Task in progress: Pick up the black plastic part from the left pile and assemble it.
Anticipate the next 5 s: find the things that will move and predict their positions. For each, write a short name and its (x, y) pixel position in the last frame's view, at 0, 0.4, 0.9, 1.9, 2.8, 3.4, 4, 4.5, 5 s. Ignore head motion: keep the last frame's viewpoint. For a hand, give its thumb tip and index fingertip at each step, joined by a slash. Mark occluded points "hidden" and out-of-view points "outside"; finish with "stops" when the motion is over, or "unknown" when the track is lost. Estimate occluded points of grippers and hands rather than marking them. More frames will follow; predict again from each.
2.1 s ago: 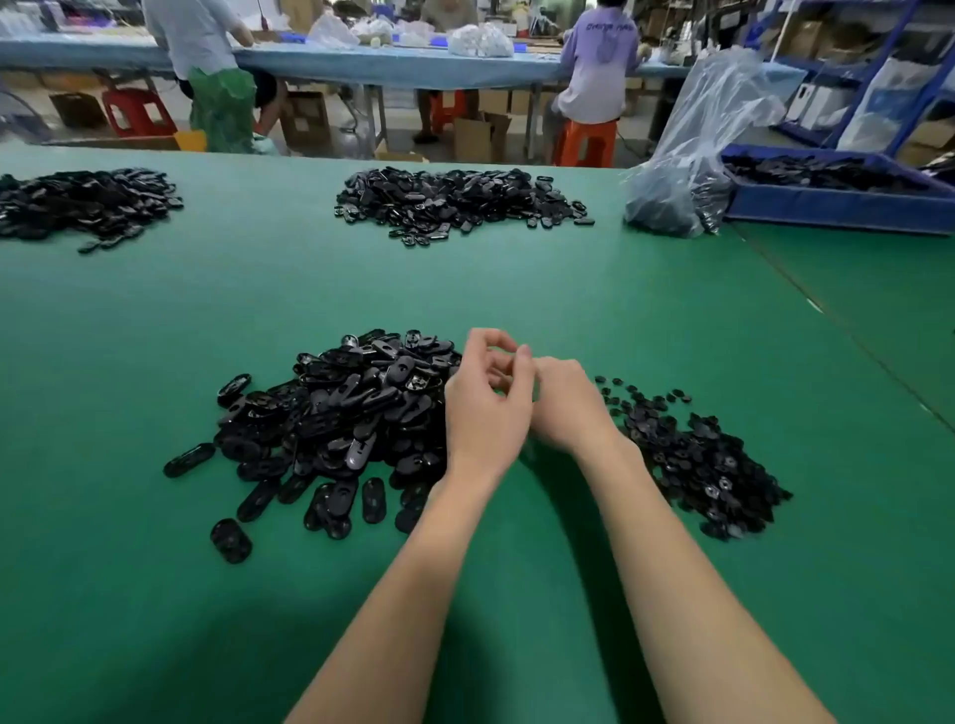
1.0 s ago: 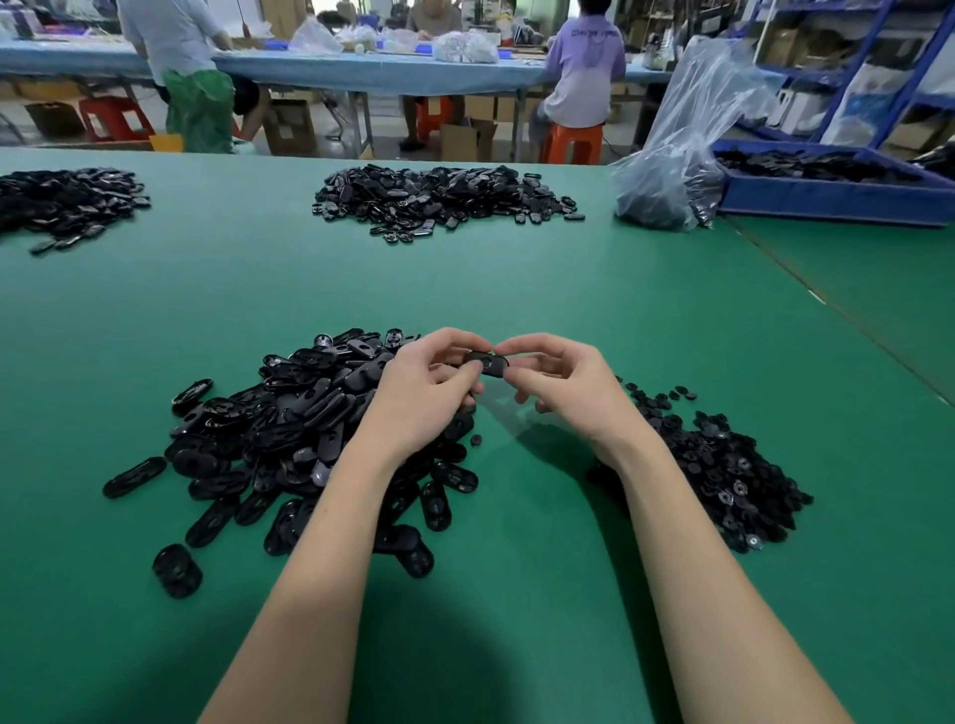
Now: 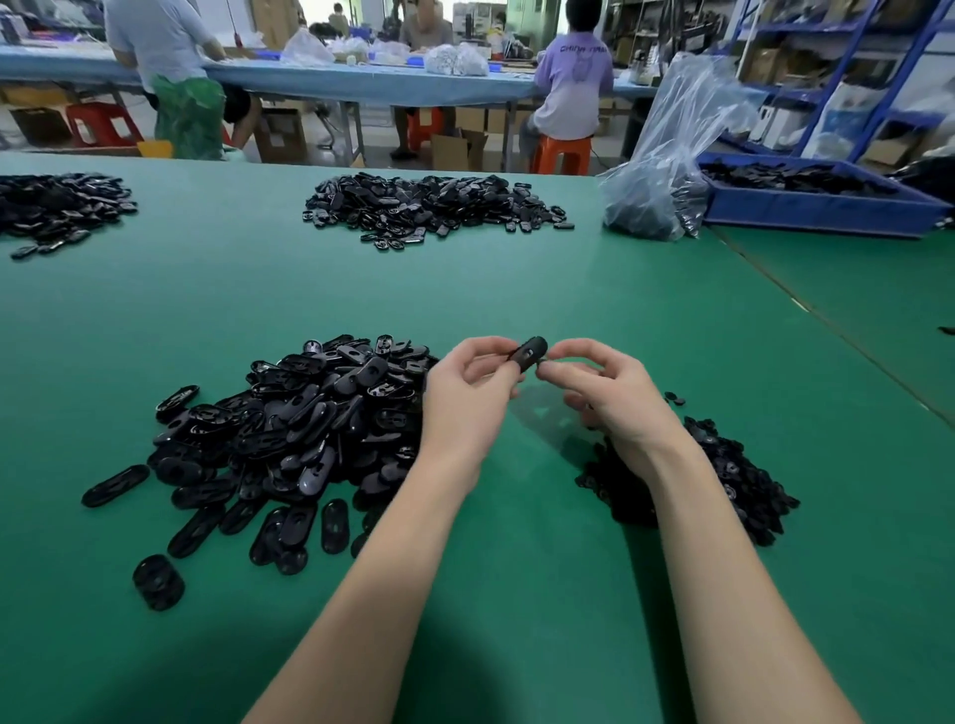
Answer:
black oval plastic part: (528, 354) (523, 371) (530, 379) (537, 383) (533, 378) (528, 383) (540, 369) (537, 386) (535, 329)
small black plastic disc: (509, 402) (542, 368) (545, 378) hidden hidden hidden hidden hidden hidden
left hand: (515, 366)/(514, 351) (528, 386)/(515, 359) (529, 383)/(524, 361) (532, 384)/(531, 372) (536, 389)/(536, 375) (530, 398)/(531, 382) (530, 389)/(541, 361) (542, 397)/(536, 383) (529, 323)/(530, 315)
right hand: (537, 366)/(545, 360) (543, 373)/(546, 371) (543, 382)/(546, 382) (539, 382)/(551, 372) (542, 376)/(548, 382) (537, 384)/(550, 389) (555, 363)/(557, 364) (546, 366)/(545, 372) (567, 348)/(568, 367)

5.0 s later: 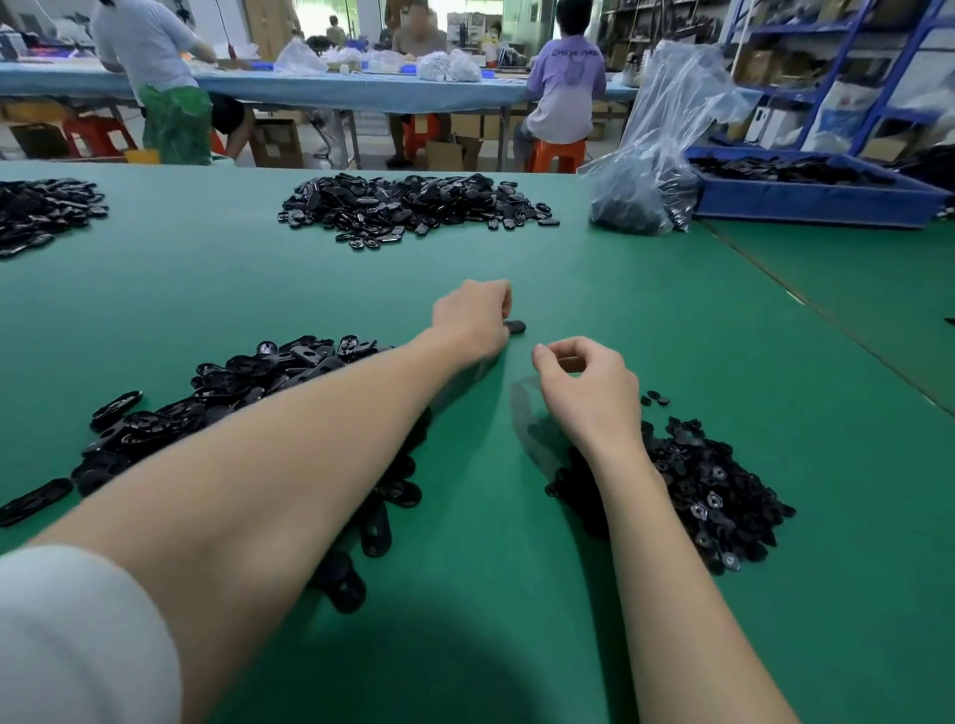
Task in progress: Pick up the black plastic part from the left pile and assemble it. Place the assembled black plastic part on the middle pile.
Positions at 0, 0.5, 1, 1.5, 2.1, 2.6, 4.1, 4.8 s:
black oval plastic part: (510, 327) (490, 304) stops
left hand: (503, 320)/(505, 312) (477, 300)/(485, 293) (460, 326)/(475, 347) (445, 343)/(466, 367) (476, 361)/(494, 371) (478, 367)/(492, 354) (468, 377)/(491, 365) (478, 382)/(491, 361)
right hand: (539, 345)/(541, 366) (543, 353)/(546, 375) (436, 395)/(445, 411) (416, 450)/(411, 418) (482, 378)/(491, 374) (567, 418)/(566, 415) (508, 374)/(501, 377) (502, 361)/(507, 360)

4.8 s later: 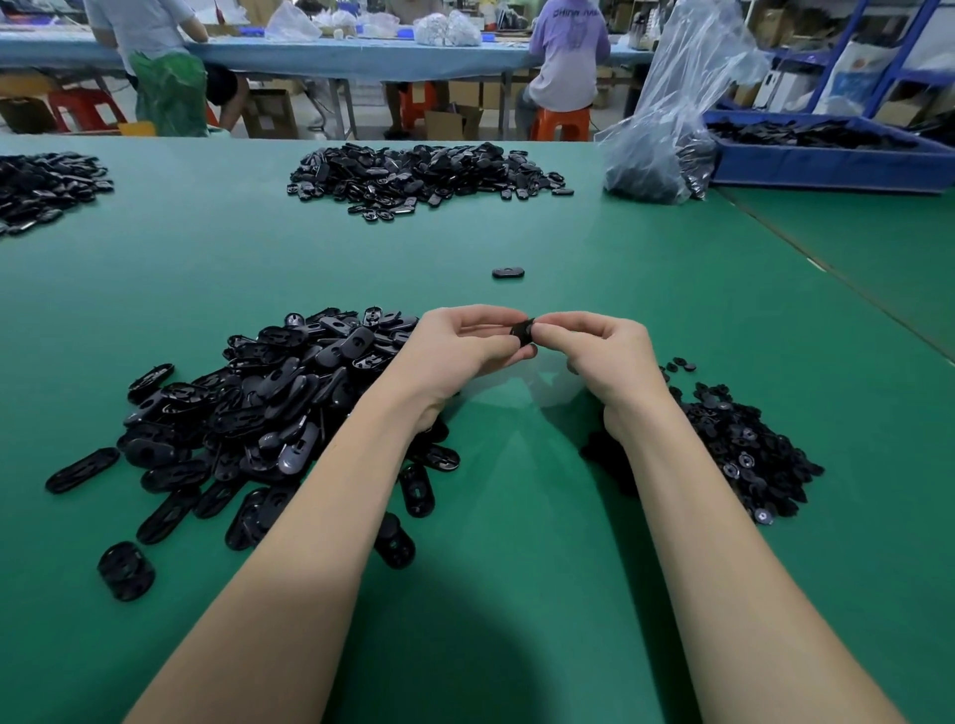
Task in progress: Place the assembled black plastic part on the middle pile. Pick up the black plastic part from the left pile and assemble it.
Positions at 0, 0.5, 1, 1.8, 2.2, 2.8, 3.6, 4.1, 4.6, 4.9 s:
black oval plastic part: (524, 331) (527, 325) (517, 322) (514, 327) (526, 324) (508, 272) stops
left hand: (510, 350)/(521, 329) (513, 341)/(522, 321) (510, 333)/(516, 321) (514, 337)/(518, 323) (517, 337)/(523, 318) (501, 274)/(495, 267) (437, 244)/(470, 293) (417, 240)/(459, 291) (434, 242)/(463, 279) (446, 260)/(461, 277)
right hand: (532, 329)/(538, 327) (534, 323)/(543, 325) (517, 325)/(530, 326) (522, 334)/(535, 342) (538, 322)/(544, 321) (538, 332)/(550, 347) (500, 344)/(497, 350) (438, 358)/(441, 358) (444, 348)/(436, 361) (473, 343)/(463, 351)

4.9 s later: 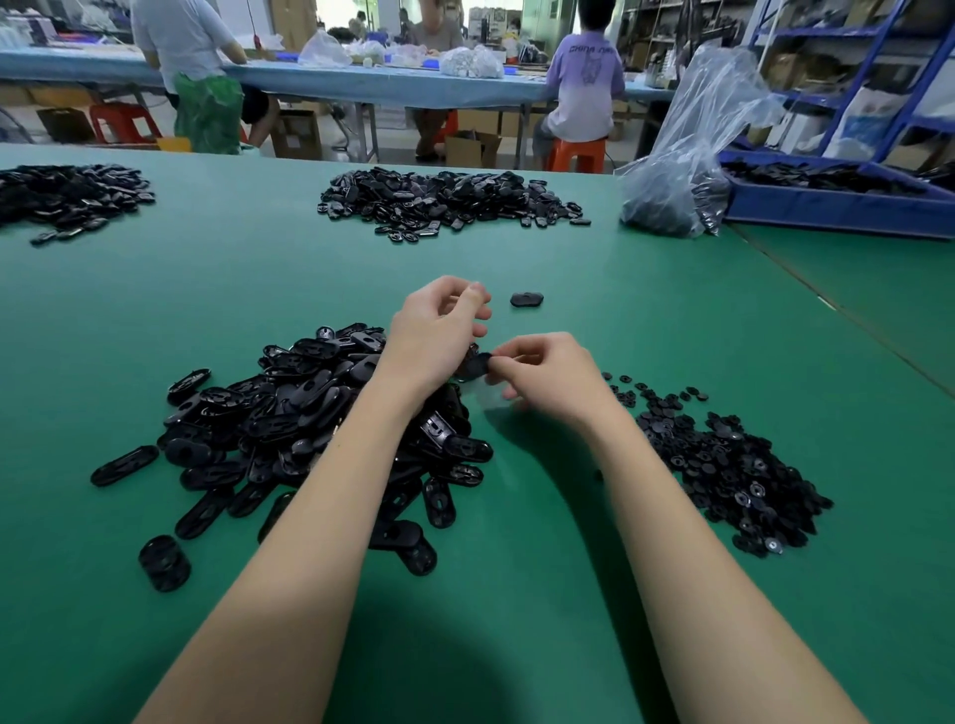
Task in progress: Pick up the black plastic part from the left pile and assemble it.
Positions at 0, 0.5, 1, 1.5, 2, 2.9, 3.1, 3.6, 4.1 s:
black oval plastic part: (475, 366) (546, 351) (585, 370) (544, 380) (549, 370) (543, 367) (540, 366) (542, 354) (543, 351)
left hand: (475, 285)/(487, 301) (546, 329)/(551, 332) (572, 376)/(584, 363) (530, 389)/(533, 361) (538, 381)/(548, 358) (531, 374)/(541, 354) (527, 367)/(537, 352) (534, 360)/(532, 343) (533, 359)/(529, 344)
right hand: (496, 363)/(486, 371) (560, 349)/(544, 344) (603, 403)/(602, 398) (598, 413)/(597, 406) (573, 375)/(572, 375) (559, 366)/(558, 363) (561, 361)/(562, 359) (558, 349)/(557, 347) (565, 341)/(565, 341)

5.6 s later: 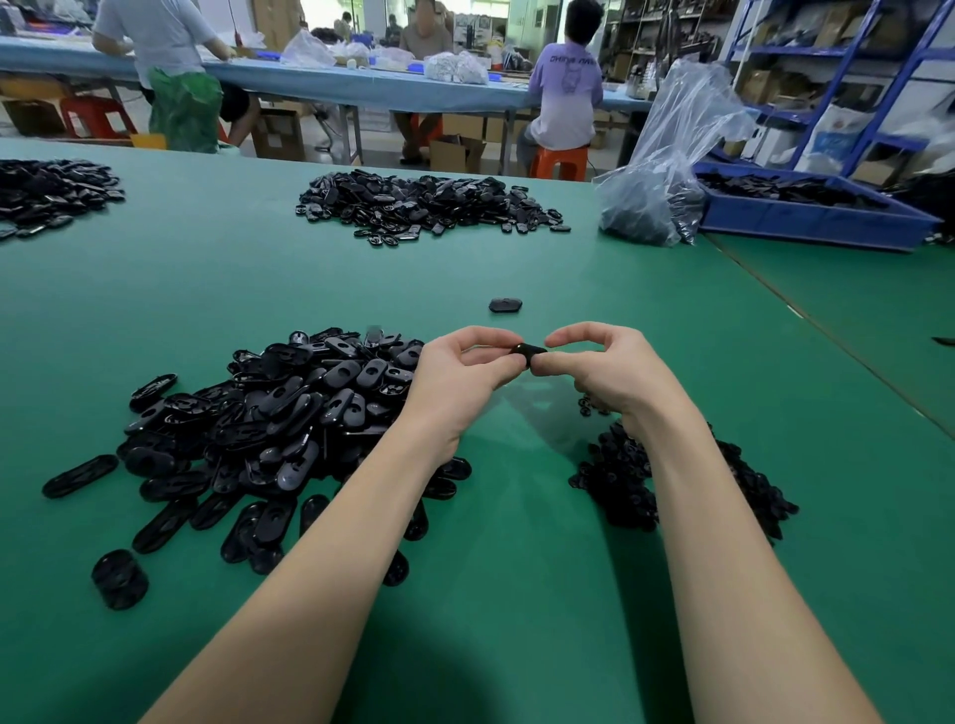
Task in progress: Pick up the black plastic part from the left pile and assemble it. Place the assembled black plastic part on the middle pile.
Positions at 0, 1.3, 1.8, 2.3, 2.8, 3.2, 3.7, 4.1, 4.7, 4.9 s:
black oval plastic part: (530, 354) (519, 370) (522, 355) (524, 327) (499, 312) stops
black oval plastic part: hidden hidden hidden hidden (442, 466) (442, 466) (448, 466) (509, 377) (520, 371) (523, 373)
left hand: (524, 364)/(520, 348) (523, 383)/(512, 366) (538, 368)/(520, 334) (531, 338)/(526, 327) (497, 313)/(507, 307) (452, 316)/(484, 311) (473, 312)/(488, 358) (510, 342)/(513, 365) (513, 381)/(526, 359) (514, 391)/(524, 365)
right hand: (530, 362)/(545, 349) (532, 376)/(540, 382) (538, 363)/(541, 360) (554, 325)/(554, 332) (560, 332)/(553, 338) (544, 346)/(539, 353) (444, 468)/(449, 452) (519, 385)/(510, 377) (587, 475)/(582, 456) (587, 479)/(589, 459)

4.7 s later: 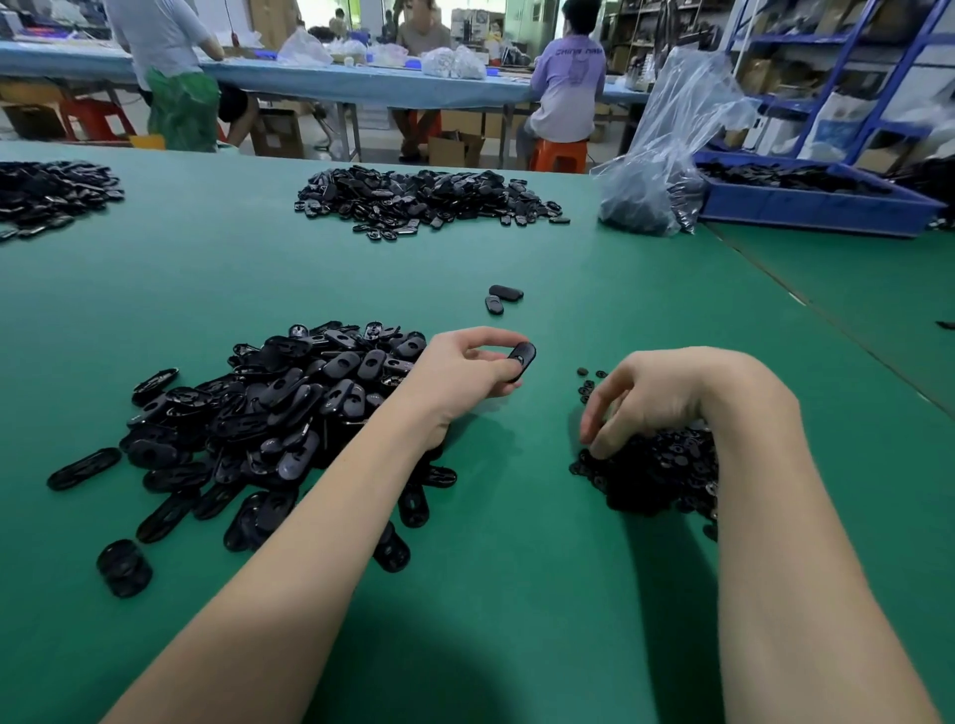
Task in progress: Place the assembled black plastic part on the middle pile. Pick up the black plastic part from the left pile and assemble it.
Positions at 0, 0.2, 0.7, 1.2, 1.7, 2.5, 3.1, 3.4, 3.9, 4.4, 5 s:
black oval plastic part: (519, 360) (522, 362) (531, 369) (520, 353) (514, 350) (512, 342) (501, 347) (503, 346) (502, 351) (496, 345) (521, 315)
small black plastic disc: hidden (585, 453) (543, 364) (539, 351) (525, 349) hidden hidden hidden hidden hidden hidden
left hand: (512, 370)/(525, 347) (513, 380)/(523, 353) (533, 384)/(543, 356) (512, 363)/(520, 340) (515, 362)/(514, 339) (512, 360)/(510, 335) (507, 354)/(499, 342) (503, 356)/(498, 342) (505, 356)/(496, 344) (497, 346)/(492, 328) (518, 386)/(513, 389)
right hand: (587, 461)/(582, 442) (588, 466)/(589, 446) (547, 363)/(545, 364) (543, 354)/(543, 348) (530, 353)/(530, 350) (516, 337)/(524, 342) (511, 349)/(524, 352) (511, 351)/(524, 353) (508, 354)/(523, 355) (497, 358)/(501, 344) (519, 313)/(537, 310)

